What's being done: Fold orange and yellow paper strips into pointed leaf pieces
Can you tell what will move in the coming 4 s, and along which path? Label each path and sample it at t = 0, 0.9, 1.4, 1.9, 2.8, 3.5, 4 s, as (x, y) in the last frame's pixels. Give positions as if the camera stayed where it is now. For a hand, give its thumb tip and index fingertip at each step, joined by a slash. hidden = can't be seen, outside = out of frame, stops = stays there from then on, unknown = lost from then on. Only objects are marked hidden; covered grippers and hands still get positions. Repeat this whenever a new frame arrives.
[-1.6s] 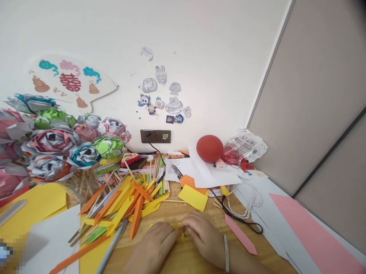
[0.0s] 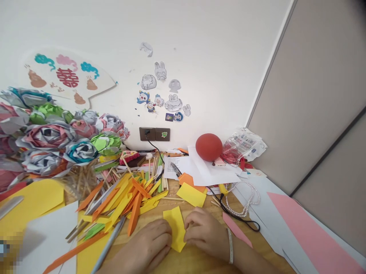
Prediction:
left hand: (170, 241)/(171, 253) (174, 234)/(175, 242) (174, 232)/(174, 238) (173, 230)/(173, 236) stops
right hand: (184, 238)/(184, 243) (180, 241)/(182, 237) (182, 234)/(183, 233) (182, 242)/(181, 233) (181, 241)/(182, 233) (181, 242)/(182, 232) (183, 230)/(184, 223)

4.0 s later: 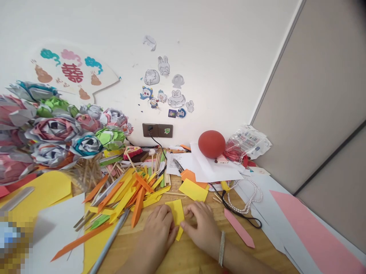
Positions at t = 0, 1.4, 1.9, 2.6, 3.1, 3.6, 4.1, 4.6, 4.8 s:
yellow paper strip: (178, 218) (175, 218) (174, 218) (175, 221) (180, 228) (179, 227) (178, 222) stops
left hand: (173, 225)/(173, 228) (175, 227)/(174, 211) (173, 227)/(174, 210) (158, 214)/(163, 203) unknown
right hand: (185, 223)/(186, 218) (182, 226)/(184, 218) (184, 224)/(184, 217) (185, 236)/(178, 230) (195, 223)/(179, 217) (187, 227)/(182, 230) (184, 234)/(184, 235) (182, 236)/(185, 229) (182, 233)/(185, 228)

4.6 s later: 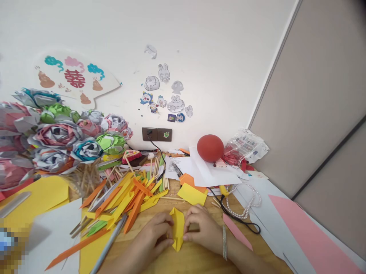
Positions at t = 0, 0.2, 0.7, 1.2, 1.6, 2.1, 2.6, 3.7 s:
left hand: (169, 238)/(170, 246) (170, 236)/(170, 243) (172, 231)/(172, 237) (175, 233)/(173, 237) (174, 233)/(173, 236) (174, 233)/(173, 236) (166, 223)/(166, 221) (166, 226)/(168, 234)
right hand: (181, 242)/(183, 235) (180, 239)/(183, 234) (183, 234)/(184, 233) (183, 234)/(185, 233) (177, 246)/(184, 229) (190, 228)/(186, 226) (178, 245)/(182, 224) (183, 235)/(188, 235)

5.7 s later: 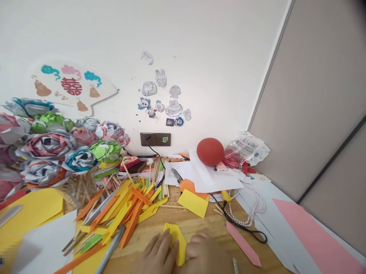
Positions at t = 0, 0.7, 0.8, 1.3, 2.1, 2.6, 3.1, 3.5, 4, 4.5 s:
yellow paper strip: (178, 243) (180, 241) (179, 239) (176, 234) (177, 233) (179, 233) (176, 232) (177, 232) stops
left hand: (168, 257)/(180, 245) (170, 248)/(178, 247) (165, 243)/(174, 244) (164, 239)/(165, 247) (166, 235)/(166, 242) (165, 229)/(165, 237) stops
right hand: (183, 270)/(181, 269) (190, 242)/(189, 243) (188, 240)/(190, 241) (188, 238)/(188, 239) (189, 232)/(189, 236) (190, 231)/(190, 234) (178, 243)/(177, 245) (186, 241)/(178, 240) (190, 239)/(180, 234) (194, 241)/(186, 238)

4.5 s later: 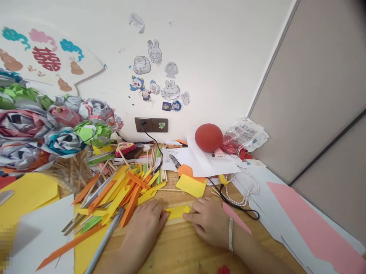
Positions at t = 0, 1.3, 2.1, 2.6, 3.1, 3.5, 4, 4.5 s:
yellow paper strip: (177, 212) (176, 220) (174, 219) (176, 218) (177, 218) (176, 219) (176, 226) (117, 175)
left hand: (163, 211)/(161, 217) (166, 222)/(170, 223) (175, 220)/(177, 218) (175, 222)/(177, 209) (171, 219)/(174, 214) (165, 215)/(174, 203) (164, 233)/(169, 237) (126, 195)/(126, 185)
right hand: (192, 221)/(183, 218) (180, 220)/(179, 214) (184, 215)/(179, 220) (180, 221)/(178, 219) (185, 218)/(177, 220) (190, 214)/(179, 210) (179, 226)/(176, 225) (200, 196)/(193, 188)

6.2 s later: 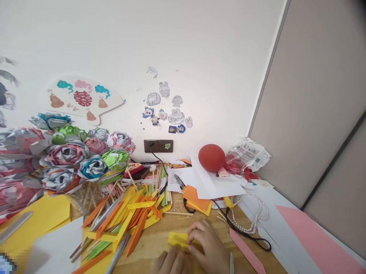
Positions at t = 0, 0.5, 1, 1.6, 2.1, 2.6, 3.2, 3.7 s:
right hand: (191, 248)/(188, 246) (192, 243)/(189, 243) (192, 244)/(190, 243) (193, 244)/(190, 244) (189, 246)/(189, 242) (187, 244)/(189, 239) (186, 242)/(190, 238) (194, 245)/(195, 232)

